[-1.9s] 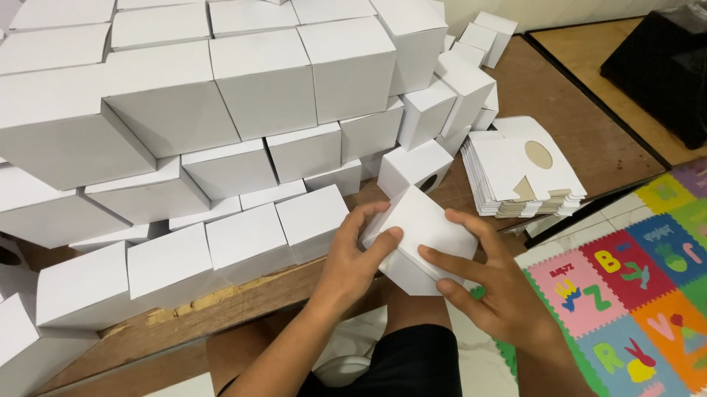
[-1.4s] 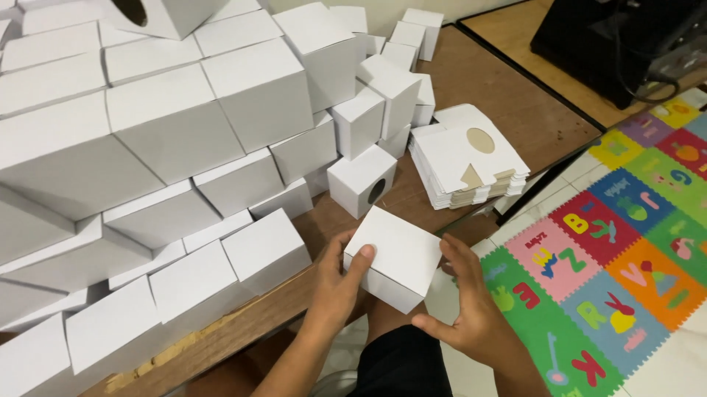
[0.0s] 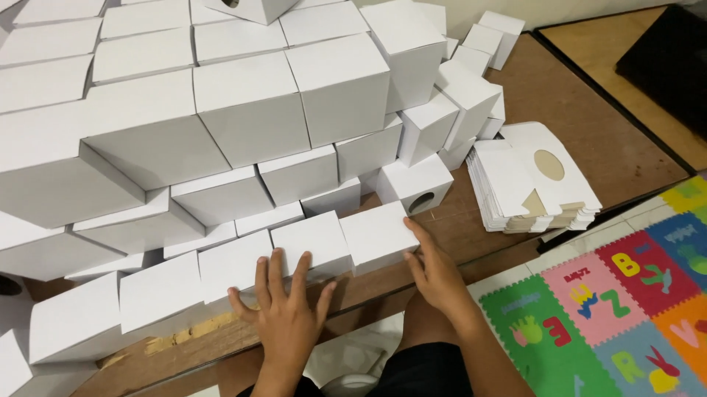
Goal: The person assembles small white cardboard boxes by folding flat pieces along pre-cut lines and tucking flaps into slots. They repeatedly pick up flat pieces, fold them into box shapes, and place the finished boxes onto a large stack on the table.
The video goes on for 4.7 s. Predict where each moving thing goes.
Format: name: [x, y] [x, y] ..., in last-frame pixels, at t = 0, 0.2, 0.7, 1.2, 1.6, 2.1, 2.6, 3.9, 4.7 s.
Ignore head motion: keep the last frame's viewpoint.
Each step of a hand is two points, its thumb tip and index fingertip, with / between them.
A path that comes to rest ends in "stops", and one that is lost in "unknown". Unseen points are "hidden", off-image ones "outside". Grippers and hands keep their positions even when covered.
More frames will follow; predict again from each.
small white cardboard box: [378, 235] [374, 227] [366, 209] [359, 207] stops
small white cardboard box: [535, 172] [535, 172] [535, 172] [529, 167] [532, 189] [523, 232] [535, 261] [425, 233] [506, 273]
left hand: [334, 280]/[306, 256] [328, 266]/[305, 254] [376, 267]/[364, 251] [511, 197]/[495, 196] [533, 200]/[487, 197] [493, 283]/[501, 265] [495, 322]/[496, 247] [368, 250]/[385, 228] [471, 325]/[498, 229]
right hand: [407, 255]/[407, 219] [399, 243]/[411, 207] [361, 248]/[379, 243] [495, 212]/[514, 183] [491, 240]/[501, 220] [528, 272]/[554, 241] [485, 314]/[520, 259] [486, 256]/[469, 232] [634, 291]/[532, 217]

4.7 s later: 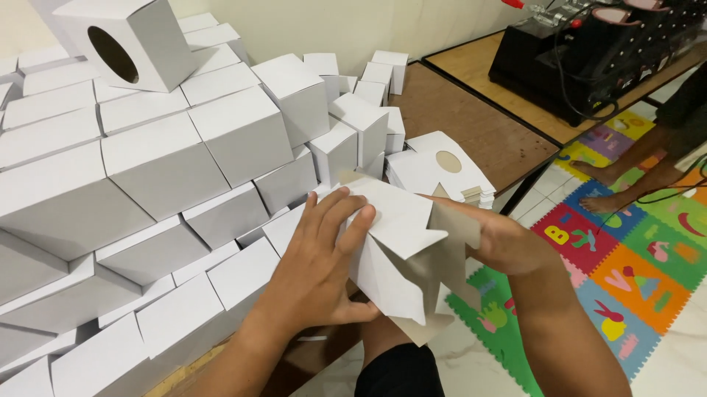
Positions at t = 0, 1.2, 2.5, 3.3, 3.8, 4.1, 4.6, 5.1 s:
small white cardboard box: [403, 248] [398, 241] [386, 251] [365, 245] [365, 246] [349, 239] [329, 230] [343, 241]
left hand: [387, 299]/[373, 210] [387, 303]/[414, 313] [362, 264]/[371, 256] [369, 263]/[359, 257] [353, 248]/[341, 257] [337, 243]/[323, 264] [335, 254]/[321, 274] [329, 258]/[320, 285]
right hand: [475, 232]/[416, 200] [399, 245]/[422, 183] [435, 269]/[408, 207] [394, 260]/[375, 203] [400, 249]/[398, 180] [376, 295]/[391, 270] [347, 281]/[352, 266] [383, 270]/[375, 232]

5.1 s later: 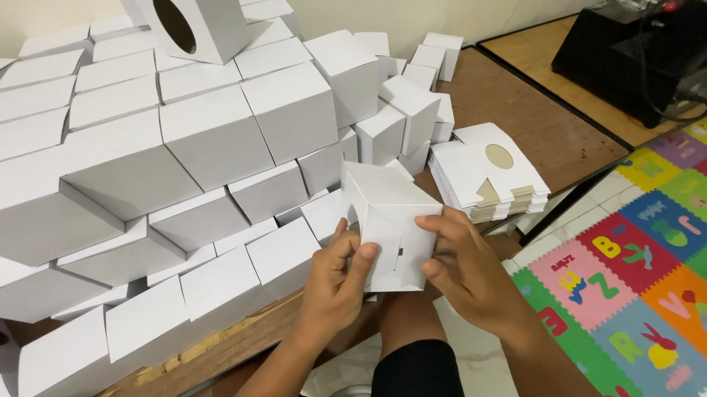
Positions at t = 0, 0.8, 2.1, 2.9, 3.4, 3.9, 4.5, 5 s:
small white cardboard box: [387, 228] [386, 224] [407, 243] [366, 342] [355, 341] [352, 298] [362, 297] [372, 296]
left hand: [371, 245]/[359, 270] [358, 245]/[364, 265] [345, 290]/[343, 238] [338, 340]/[338, 321] [325, 320]/[337, 320] [313, 255]/[341, 271] [338, 293]/[340, 259] [362, 303]/[347, 257]
right hand: [426, 263]/[420, 222] [401, 266]/[427, 219] [401, 287]/[467, 206] [401, 337]/[414, 343] [397, 351]/[374, 327] [382, 309]/[368, 271] [404, 303]/[384, 269] [408, 325]/[384, 290]

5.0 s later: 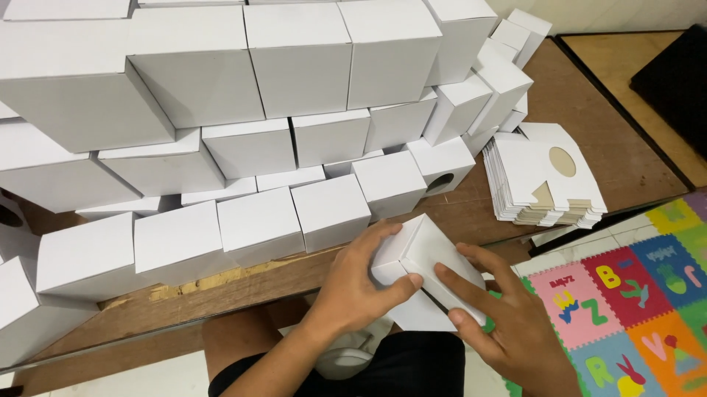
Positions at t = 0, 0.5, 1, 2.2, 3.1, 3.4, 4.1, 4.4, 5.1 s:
small white cardboard box: [425, 273] [425, 271] [432, 264] [473, 193] stops
small white cardboard box: [545, 169] [545, 169] [545, 169] [544, 169] [527, 181] [347, 225] [309, 261] [308, 260] [385, 238]
left hand: [418, 279]/[402, 227] [409, 257]/[402, 229] [407, 274]/[390, 235] [446, 268]/[437, 235] [469, 255]/[419, 189] [368, 248]/[367, 189] [342, 295]/[325, 215] [353, 359]/[324, 236] [312, 281]/[336, 271]
right hand: [455, 311]/[439, 270] [435, 309]/[423, 270] [440, 316]/[480, 252] [501, 194]/[528, 181] [627, 264]/[591, 278] [372, 364]/[376, 257] outside/[336, 256] outside/[337, 264] [398, 260]/[424, 223]

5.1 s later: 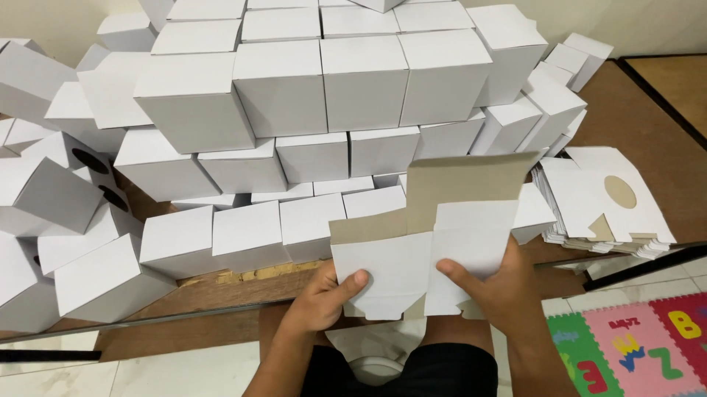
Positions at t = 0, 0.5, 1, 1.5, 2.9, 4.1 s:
small white cardboard box: [431, 243] [426, 221] [478, 215] [457, 240] [450, 233] [460, 213]
left hand: [362, 274]/[383, 269] [346, 218]/[376, 219] [415, 231]/[391, 203] [420, 236]/[434, 215] [431, 233]/[433, 219] [441, 227]/[433, 234]
right hand: [443, 263]/[470, 233] [523, 241]/[478, 226] [496, 286]/[498, 224] [456, 267]/[476, 239] [484, 253]/[482, 186] [469, 277]/[473, 258]

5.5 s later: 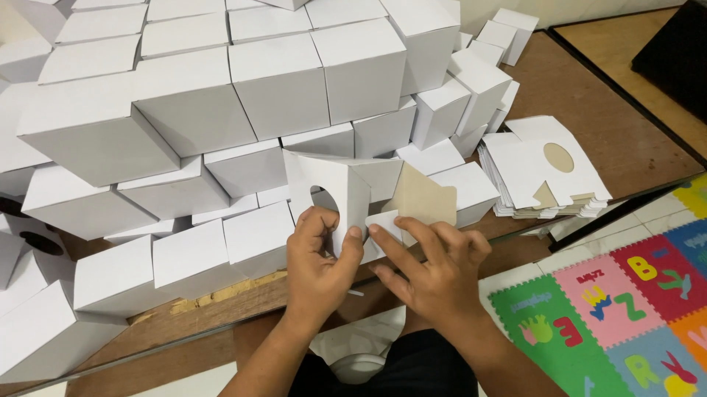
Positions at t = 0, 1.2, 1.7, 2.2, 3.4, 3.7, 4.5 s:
small white cardboard box: [370, 204] [379, 220] [382, 215] [381, 208] [427, 241] [400, 237] [409, 292]
left hand: [351, 230]/[348, 238] [359, 230]/[361, 247] [377, 232]/[375, 249] [379, 229]/[382, 250] [359, 271]/[366, 227] [368, 269]/[363, 238] [375, 276]/[380, 267]
right hand: [375, 262]/[371, 231] [451, 246]/[420, 231] [423, 266]/[424, 237] [414, 251]/[442, 248] [428, 271]/[492, 200] [376, 300]/[467, 213] [431, 311]/[452, 236]

